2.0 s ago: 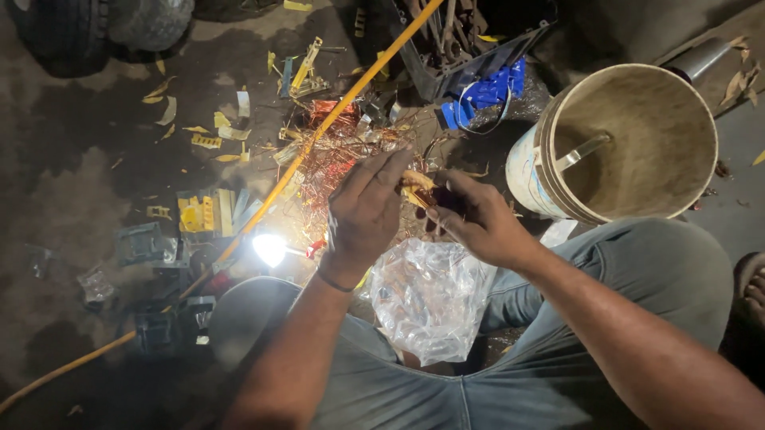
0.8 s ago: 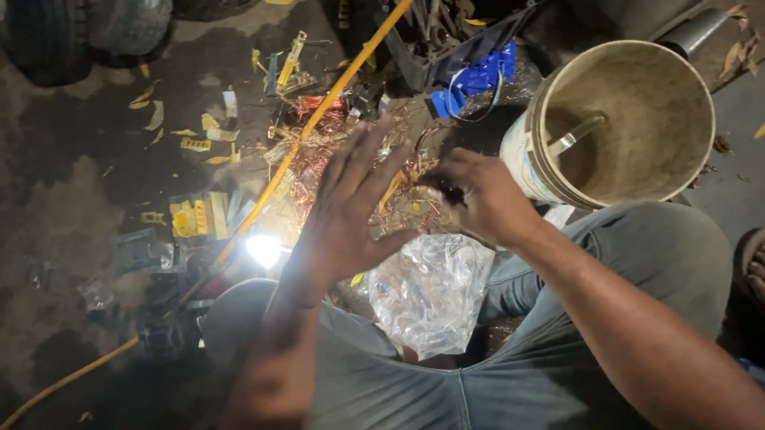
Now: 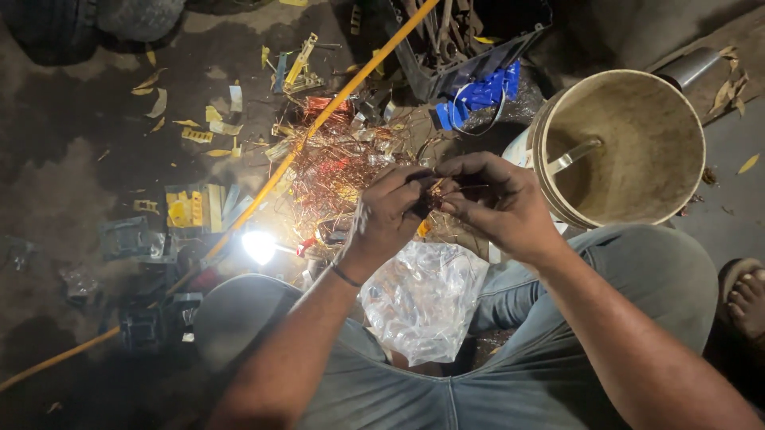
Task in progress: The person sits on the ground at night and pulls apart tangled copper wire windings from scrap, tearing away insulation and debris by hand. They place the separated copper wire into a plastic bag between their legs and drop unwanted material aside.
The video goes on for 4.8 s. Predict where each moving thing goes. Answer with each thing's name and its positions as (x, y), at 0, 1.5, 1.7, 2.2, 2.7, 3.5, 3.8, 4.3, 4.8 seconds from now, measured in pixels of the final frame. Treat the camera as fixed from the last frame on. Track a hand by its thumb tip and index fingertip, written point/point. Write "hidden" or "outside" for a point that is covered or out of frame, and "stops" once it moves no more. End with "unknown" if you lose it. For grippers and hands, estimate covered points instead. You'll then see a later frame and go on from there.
copper wire bundle: (435, 193) (437, 182) (436, 180) (442, 191) (512, 148) (487, 178) (489, 180) (483, 174) (498, 174)
yellow insulation tape strip: (424, 227) (432, 231) (455, 224) (457, 238) (499, 179) (482, 234) (480, 239) (467, 232) (478, 231)
left hand: (418, 204)/(425, 187) (420, 179)/(417, 190) (402, 172)/(411, 181) (393, 159)/(374, 166) (388, 169)/(408, 175) (420, 191)/(439, 200) (427, 190)/(436, 213) (432, 190)/(438, 209) (447, 214)/(457, 225)
right hand: (452, 204)/(448, 171) (434, 200)/(443, 197) (441, 191)/(443, 189) (439, 196)/(440, 206) (511, 139)/(504, 138) (451, 193)/(447, 177) (455, 197)/(450, 186) (459, 181)/(456, 182) (470, 174)/(475, 189)

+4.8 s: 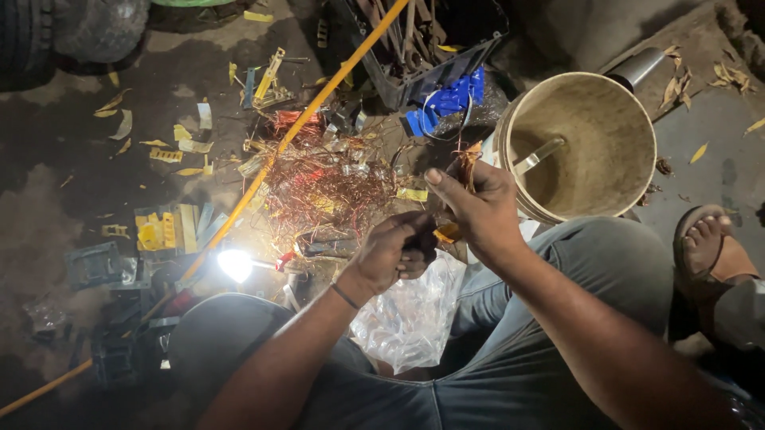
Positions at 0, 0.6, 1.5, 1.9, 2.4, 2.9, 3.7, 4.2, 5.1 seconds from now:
copper wire bundle: (464, 177) (464, 176) (410, 196) (405, 221) (405, 222) (402, 224) (401, 210) (397, 211) (368, 188)
yellow insulation tape strip: (447, 233) (453, 231) (424, 244) (433, 269) (428, 265) (425, 265) (443, 262) (433, 255) (394, 204)
left hand: (418, 218)/(429, 229) (398, 201)/(407, 218) (390, 202)/(400, 174) (384, 200)/(392, 173) (389, 214)/(391, 198) (385, 216)/(384, 208) (392, 211)/(404, 192) (387, 203)/(393, 200) (351, 174)/(368, 163)
right hand: (435, 178)/(442, 193) (436, 177)/(440, 185) (407, 207)/(398, 193) (397, 226)/(396, 241) (397, 232)/(398, 246) (396, 235)/(396, 245) (401, 222)/(399, 243) (402, 227)/(397, 237) (389, 226)/(392, 228)

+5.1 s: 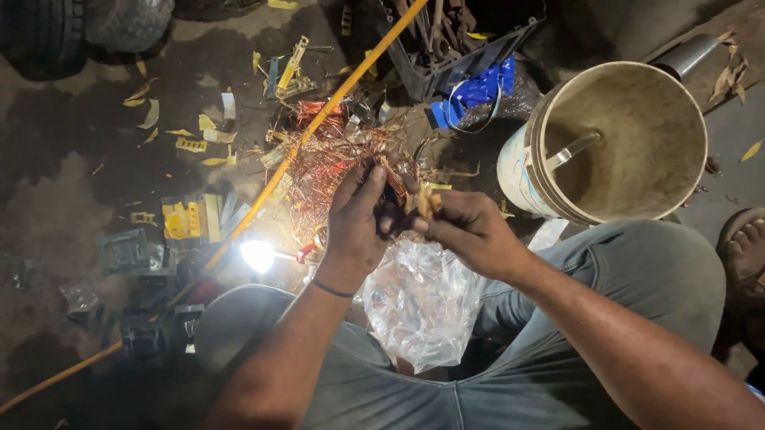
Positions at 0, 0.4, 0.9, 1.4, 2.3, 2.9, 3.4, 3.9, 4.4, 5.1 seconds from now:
copper wire bundle: (394, 185) (391, 192) (393, 202) (394, 201) (400, 207) (398, 202) (396, 199) (402, 204) (388, 190) (393, 182)
yellow insulation tape strip: (422, 203) (437, 202) (418, 214) (420, 208) (422, 198) (419, 196) (422, 205) (429, 194) (417, 194) (427, 176)
left hand: (377, 170)/(395, 159) (402, 197)/(396, 176) (410, 197)/(416, 188) (414, 202)/(419, 185) (419, 206)/(413, 202) (410, 204)/(411, 196) (413, 195)/(415, 202) (427, 199)/(418, 208) (399, 186)/(398, 189) (407, 180)/(415, 186)
right hand: (416, 225)/(418, 228) (441, 201)/(432, 226) (425, 210)/(432, 207) (434, 204)/(434, 202) (435, 213)/(442, 203) (433, 212)/(438, 192) (433, 202)/(443, 192) (440, 200)/(450, 188) (454, 188)/(456, 183) (441, 196)/(452, 192)

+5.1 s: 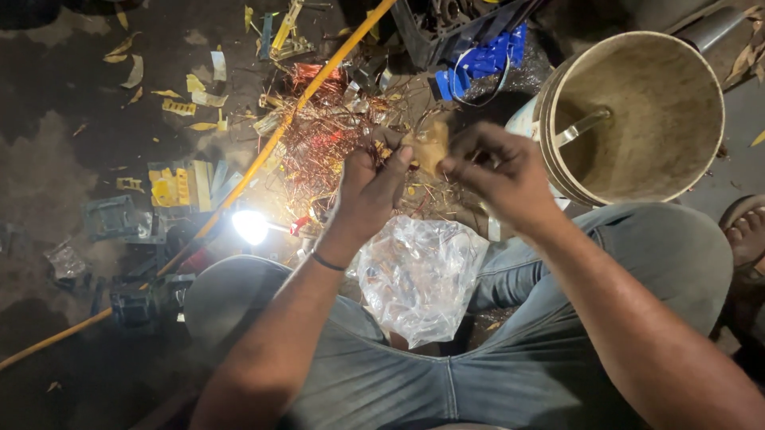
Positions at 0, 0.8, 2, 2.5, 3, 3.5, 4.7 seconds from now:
copper wire bundle: (392, 153) (457, 184) (424, 179) (431, 164) (346, 131) (418, 177) (436, 198)
yellow insulation tape strip: (428, 148) (508, 139) (457, 148) hidden hidden hidden hidden
left hand: (408, 151)/(416, 158) (459, 203)/(469, 183) (433, 172)/(441, 183) (434, 156)/(420, 170) (356, 103)/(359, 118) (423, 131)/(422, 143) (439, 196)/(432, 195)
right hand: (442, 169)/(454, 166) (537, 103)/(544, 102) (475, 143)/(481, 143) (443, 192)/(460, 178) (452, 193)/(465, 185) (431, 201)/(429, 174) (440, 207)/(425, 160)

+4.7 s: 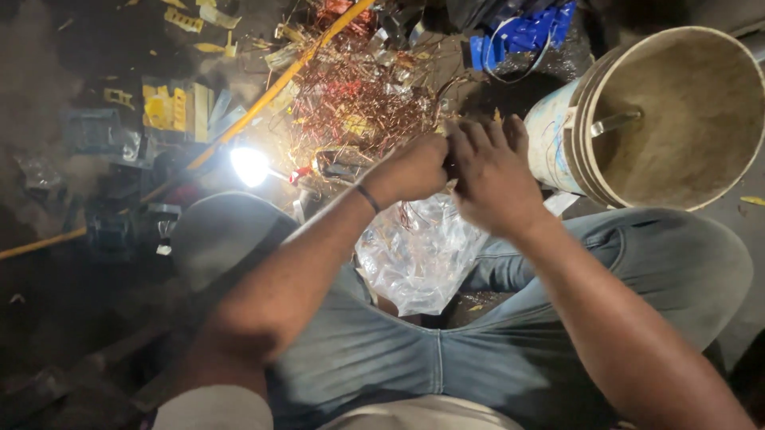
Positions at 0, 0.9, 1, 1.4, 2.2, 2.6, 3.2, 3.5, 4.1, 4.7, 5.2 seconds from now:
copper wire bundle: (449, 167) (459, 142) (465, 156) (469, 161) (540, 126) (573, 127) (574, 122) (526, 120) (539, 114) (546, 118) (498, 136)
loose copper wire strand: hidden hidden hidden hidden hidden hidden (472, 190) (480, 120) (445, 123) (441, 115) (464, 103)
left hand: (451, 166)/(443, 164) (460, 100)/(489, 80) (466, 114)/(499, 101) (504, 115)/(526, 97) (495, 140)/(504, 111) (480, 169)/(480, 163) (468, 198)/(469, 195) (477, 128)/(489, 120) (463, 90)/(483, 78) (453, 90)/(472, 83) (484, 104)/(492, 84)
right hand: (455, 176)/(449, 122) (458, 167)/(452, 130) (459, 180)/(450, 139) (458, 172)/(453, 167) (515, 123)/(514, 120) (595, 87)/(577, 111) (524, 104)/(532, 124) (496, 127)/(500, 93) (501, 120)/(502, 111) (504, 115)/(510, 115) (474, 136)/(475, 127)

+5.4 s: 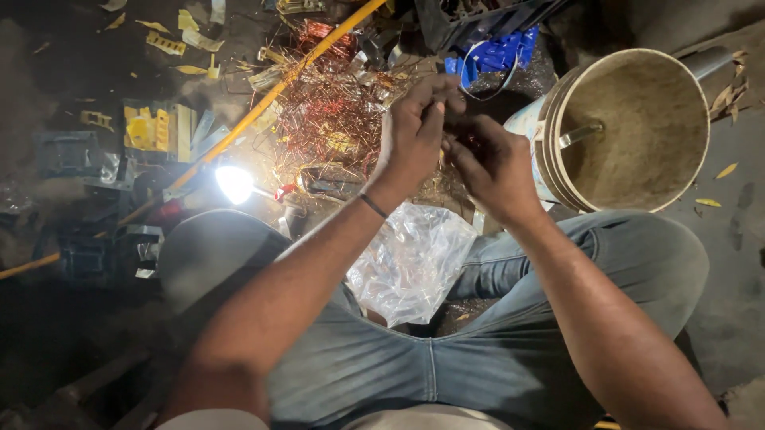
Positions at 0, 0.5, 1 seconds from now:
copper wire bundle: (461, 139) (438, 121) (433, 126)
left hand: (440, 108)/(454, 90) (426, 99)/(449, 66) (418, 110)/(422, 100)
right hand: (451, 144)/(449, 132) (455, 127)/(444, 109) (454, 137)/(455, 150)

